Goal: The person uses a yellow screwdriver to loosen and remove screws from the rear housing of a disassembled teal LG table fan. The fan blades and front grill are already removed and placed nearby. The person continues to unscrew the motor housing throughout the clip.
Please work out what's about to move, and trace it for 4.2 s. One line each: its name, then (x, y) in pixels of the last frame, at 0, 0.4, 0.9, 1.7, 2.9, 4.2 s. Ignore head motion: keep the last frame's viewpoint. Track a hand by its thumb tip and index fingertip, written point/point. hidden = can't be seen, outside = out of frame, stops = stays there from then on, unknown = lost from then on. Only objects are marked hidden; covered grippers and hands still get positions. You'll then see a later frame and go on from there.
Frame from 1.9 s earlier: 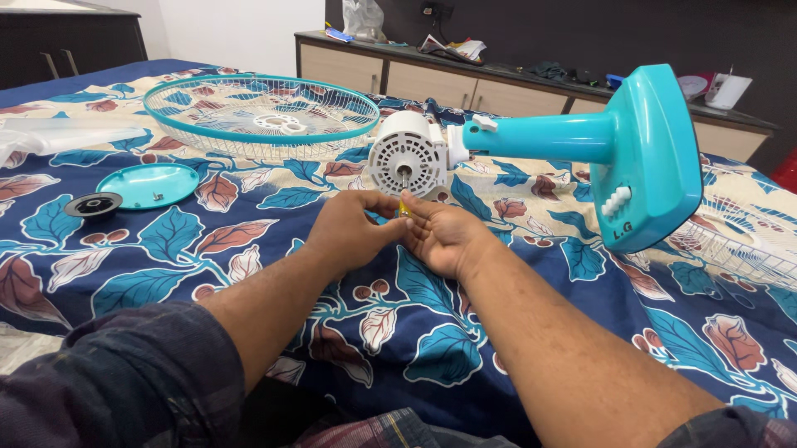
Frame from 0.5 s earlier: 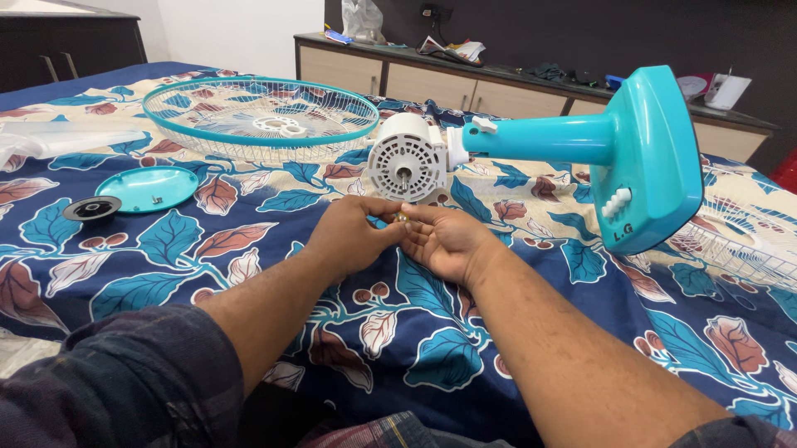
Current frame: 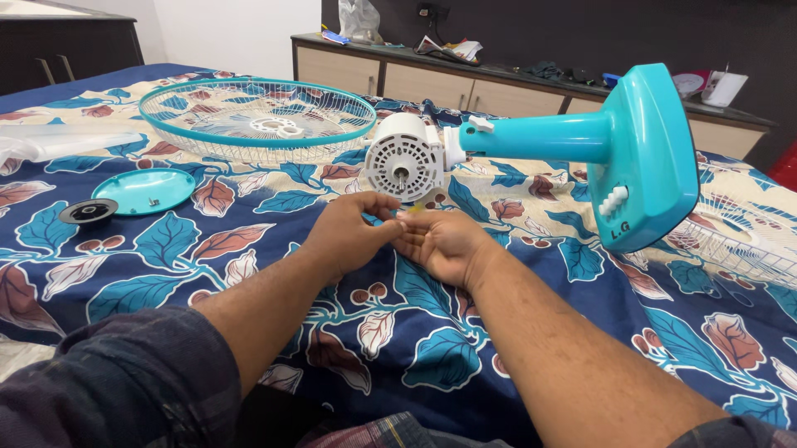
yellow screwdriver: (402, 212) (405, 207) (405, 213) (400, 213) (402, 210) (500, 206)
left hand: (400, 224)/(398, 207) (402, 231)/(396, 215) (403, 233)/(399, 216) (404, 231)/(398, 208) (411, 231)/(395, 209) (414, 190)/(392, 183)
right hand: (403, 212)/(395, 215) (407, 208)/(390, 212) (411, 208)/(392, 212) (408, 205)/(395, 211) (406, 204)/(395, 212) (495, 216)/(501, 211)

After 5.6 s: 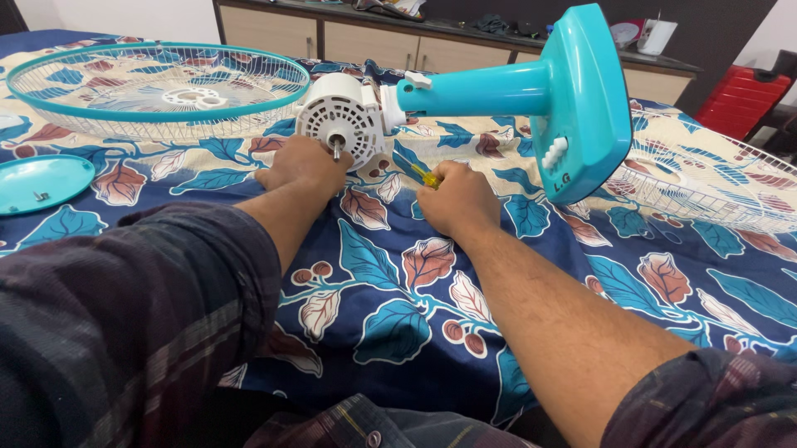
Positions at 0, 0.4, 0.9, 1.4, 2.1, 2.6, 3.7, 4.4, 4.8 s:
yellow screwdriver: (427, 177) (428, 178) (427, 181) (422, 184) (415, 167) (357, 166) stops
left hand: (350, 160)/(322, 158) (352, 161)/(316, 159) (185, 183)/(170, 183) (140, 187)/(127, 190) (195, 192)/(181, 190) (339, 166)/(317, 138) (355, 212)/(335, 146) (356, 207)/(334, 150) (361, 199)/(334, 153)
right hand: (424, 192)/(433, 182) (425, 191)/(433, 181) (422, 194)/(431, 183) (403, 207)/(423, 201) (413, 174)/(405, 182) (353, 171)/(342, 171) (360, 176)/(349, 172) (367, 165)/(354, 172) (362, 160)/(356, 171)

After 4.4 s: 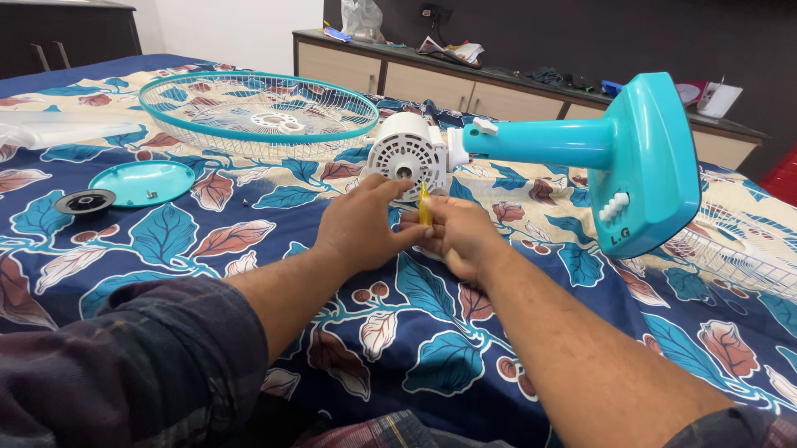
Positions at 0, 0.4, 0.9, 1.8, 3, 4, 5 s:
left hand: (423, 235)/(408, 183) (429, 229)/(408, 185) (430, 233)/(408, 185) (429, 236)/(411, 194) (424, 237)/(416, 213) (427, 232)/(413, 206) (428, 232)/(415, 201)

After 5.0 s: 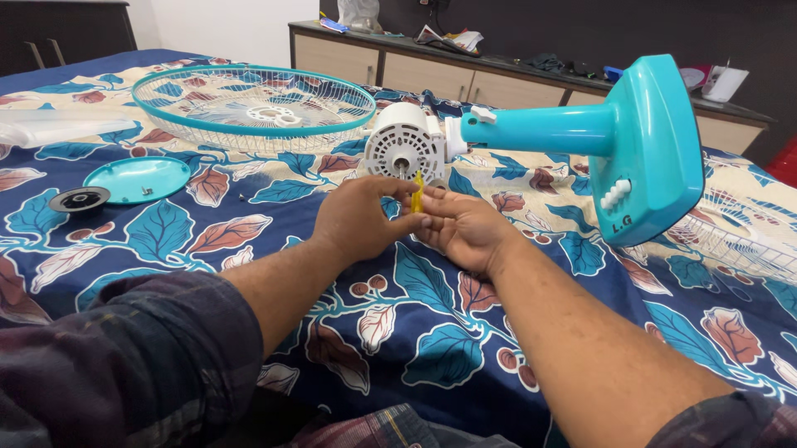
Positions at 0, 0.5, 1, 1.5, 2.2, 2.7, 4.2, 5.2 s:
left hand: (425, 224)/(412, 192) (426, 226)/(403, 200) (416, 221)/(411, 195) (421, 220)/(409, 192) (422, 219)/(408, 199) (426, 216)/(403, 206) (426, 223)/(401, 193) (422, 229)/(403, 201)
right hand: (423, 195)/(408, 192) (417, 187)/(410, 192) (424, 182)/(412, 196) (411, 183)/(404, 190) (434, 189)/(412, 190) (424, 188)/(407, 193) (416, 180)/(407, 191) (422, 191)/(414, 194)

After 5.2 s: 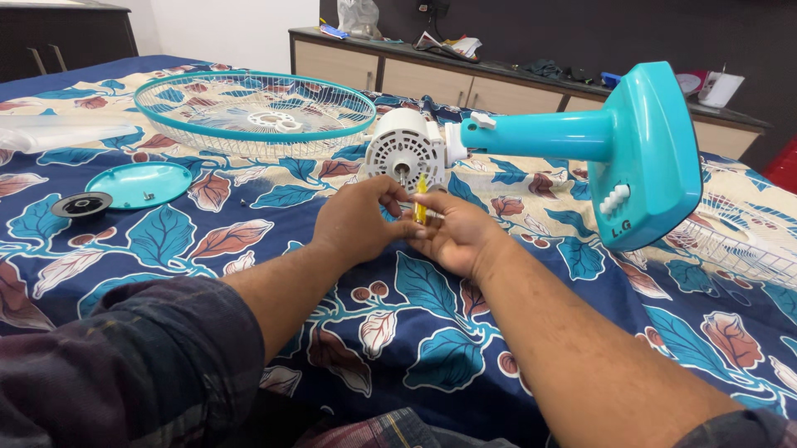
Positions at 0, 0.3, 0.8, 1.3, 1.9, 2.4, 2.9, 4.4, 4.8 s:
yellow screwdriver: (421, 203) (445, 183) (446, 163) (438, 158) (444, 154) (444, 143) (356, 207) (366, 198) (370, 189)
left hand: (420, 233)/(401, 205) (415, 211)/(393, 203) (400, 205)/(390, 202) (401, 204)/(391, 204) (401, 205)/(390, 205) (397, 199)/(387, 196) (339, 179)/(343, 179) (367, 228)/(366, 195) (370, 213)/(362, 182)
right hand: (421, 194)/(413, 198) (458, 186)/(441, 178) (445, 165)/(451, 161) (437, 164)/(445, 156) (451, 154)/(451, 149) (446, 145)/(455, 147) (365, 207)/(358, 208) (370, 184)/(340, 186) (363, 187)/(356, 191)

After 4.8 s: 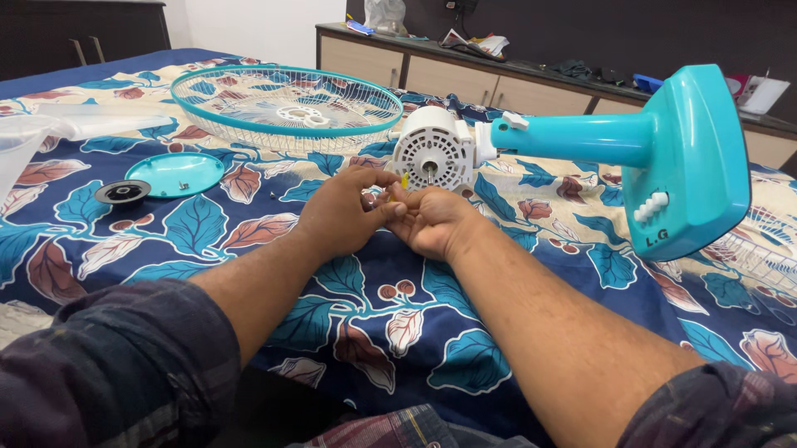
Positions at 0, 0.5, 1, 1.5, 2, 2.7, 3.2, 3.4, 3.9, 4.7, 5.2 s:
left hand: (402, 212)/(395, 181) (401, 217)/(400, 189) (405, 227)/(411, 199) (402, 215)/(403, 193) (403, 193)/(383, 182) (398, 178)/(399, 181) (396, 184)/(392, 190) (400, 180)/(404, 201) (403, 174)/(414, 192) (411, 182)/(410, 200) (412, 179)/(414, 192)
right hand: (394, 186)/(387, 190) (407, 189)/(388, 190) (434, 174)/(421, 186) (428, 178)/(424, 196) (427, 183)/(431, 197) (422, 183)/(429, 197) (427, 185)/(432, 198) (426, 185)/(431, 198) (412, 184)/(405, 201) (408, 195)/(398, 198) (410, 179)/(403, 192)

